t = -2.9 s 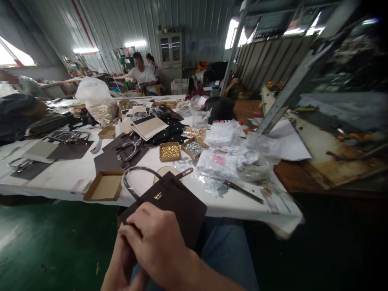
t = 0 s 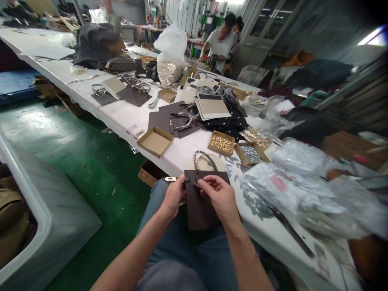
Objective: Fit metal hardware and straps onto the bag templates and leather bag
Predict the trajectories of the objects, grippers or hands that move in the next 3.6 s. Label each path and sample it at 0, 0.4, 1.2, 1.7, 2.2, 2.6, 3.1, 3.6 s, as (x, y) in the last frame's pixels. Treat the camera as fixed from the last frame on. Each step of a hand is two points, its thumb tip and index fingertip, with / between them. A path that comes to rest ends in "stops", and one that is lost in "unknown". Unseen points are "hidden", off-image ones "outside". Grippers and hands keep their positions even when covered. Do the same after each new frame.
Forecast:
dark brown leather bag panel with handle: (205, 202) (202, 203) (200, 204) (199, 209) (196, 213) (196, 211) (208, 203) hidden
left hand: (186, 174)/(194, 178) (186, 175)/(195, 178) (188, 177)/(196, 181) (190, 179)/(196, 180) (188, 178)/(193, 184) (190, 178)/(192, 183) (198, 175)/(191, 174) unknown
right hand: (202, 181)/(204, 180) (200, 181)/(199, 176) (197, 182)/(196, 180) (196, 184)/(195, 184) (195, 183)/(193, 183) (195, 184)/(187, 183) (224, 195)/(222, 180) (343, 214)/(338, 217)

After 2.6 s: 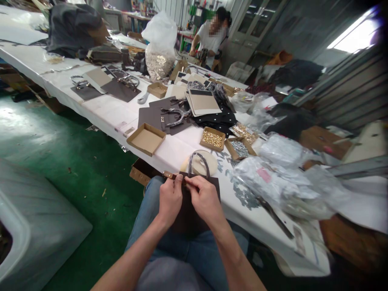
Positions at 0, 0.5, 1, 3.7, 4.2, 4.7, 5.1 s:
dark brown leather bag panel with handle: (191, 209) (195, 198) hidden hidden (206, 171) (205, 171) (218, 168)
white tissue packet of gold hardware: hidden hidden (339, 198) (329, 189) (368, 195) (387, 200) (296, 184)
left hand: (184, 176)/(186, 181) (192, 172)/(184, 171) unknown
right hand: (189, 182)/(181, 181) (218, 190)/(216, 176) (318, 198)/(314, 202) (320, 198)/(324, 190) (366, 195)/(358, 191) outside/(374, 200) (294, 188)/(281, 177)

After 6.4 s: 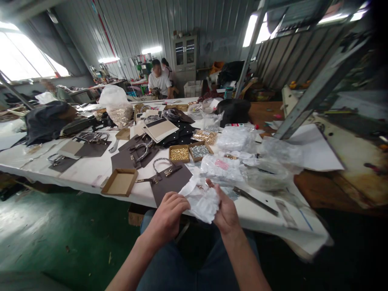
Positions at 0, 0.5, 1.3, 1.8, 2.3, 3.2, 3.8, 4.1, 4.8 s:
white tissue packet of gold hardware: (202, 200) (198, 197) (214, 194) (223, 190) (227, 188) (224, 202) (212, 201) (210, 201) (209, 204)
left hand: (182, 209)/(193, 211) (178, 202)/(185, 204) (205, 187)/(207, 188) (212, 179)/(204, 186) (220, 178)/(207, 187) (221, 206)/(220, 194) (218, 216)/(220, 211) (218, 216)/(217, 215) (214, 221)/(214, 221)
right hand: (215, 185)/(208, 180) (206, 191)/(207, 182) (227, 196)/(224, 188) (238, 194)/(237, 190) (239, 185)/(235, 180) (224, 184)/(221, 183) (212, 179)/(213, 183) (211, 174)/(214, 179) (214, 181)/(220, 188)

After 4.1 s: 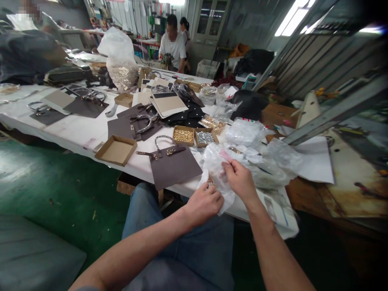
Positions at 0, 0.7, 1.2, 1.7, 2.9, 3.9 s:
white tissue packet of gold hardware: (215, 188) (212, 190) (216, 201) (216, 203) (218, 204) (221, 199)
thin translucent wrapping sheet: hidden hidden hidden hidden (238, 194) (287, 183)
left hand: (221, 203)/(218, 202) (215, 206)/(214, 206) (212, 189)/(213, 189) (213, 183)/(216, 182) (220, 196)/(211, 181) (223, 196)/(211, 179)
right hand: (224, 162)/(224, 168) (223, 170)/(226, 177) (232, 204)/(218, 198) (230, 205)/(219, 203) (239, 195)/(231, 188) (278, 172)/(269, 177)

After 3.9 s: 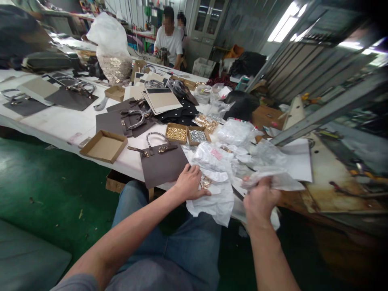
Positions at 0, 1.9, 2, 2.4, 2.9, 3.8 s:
white tissue packet of gold hardware: (210, 196) (229, 196) (231, 197) (216, 194) (220, 190) (226, 182)
thin translucent wrapping sheet: (273, 180) hidden (348, 277) (321, 261) hidden hidden
left hand: (213, 193)/(201, 177) (206, 187)/(205, 175) (202, 187)/(202, 178) (198, 204)/(191, 198) (211, 192)/(203, 184) (212, 176)/(212, 187)

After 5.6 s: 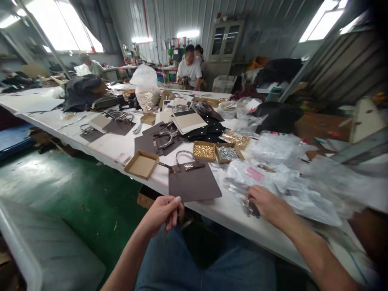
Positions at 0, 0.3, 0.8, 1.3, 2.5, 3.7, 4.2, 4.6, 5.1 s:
dark brown leather bag panel with handle: (193, 182) (193, 182) (189, 183) (187, 183) (196, 200) (195, 217) (202, 222) stops
small gold strap fitting: (249, 200) (227, 195) (194, 187) (198, 173) (212, 180) (205, 190) (212, 191) (214, 194) (213, 196)
left hand: (181, 196)/(183, 210) (157, 174)/(156, 177) (162, 146)/(164, 158) unknown
right hand: (252, 197)/(251, 200) (254, 192)/(254, 190) (196, 189)/(194, 190) (198, 174)/(198, 176) (213, 175)/(213, 178) (210, 193)/(207, 191) (214, 193)/(213, 192) (216, 196)/(213, 192) (217, 199)/(212, 197)

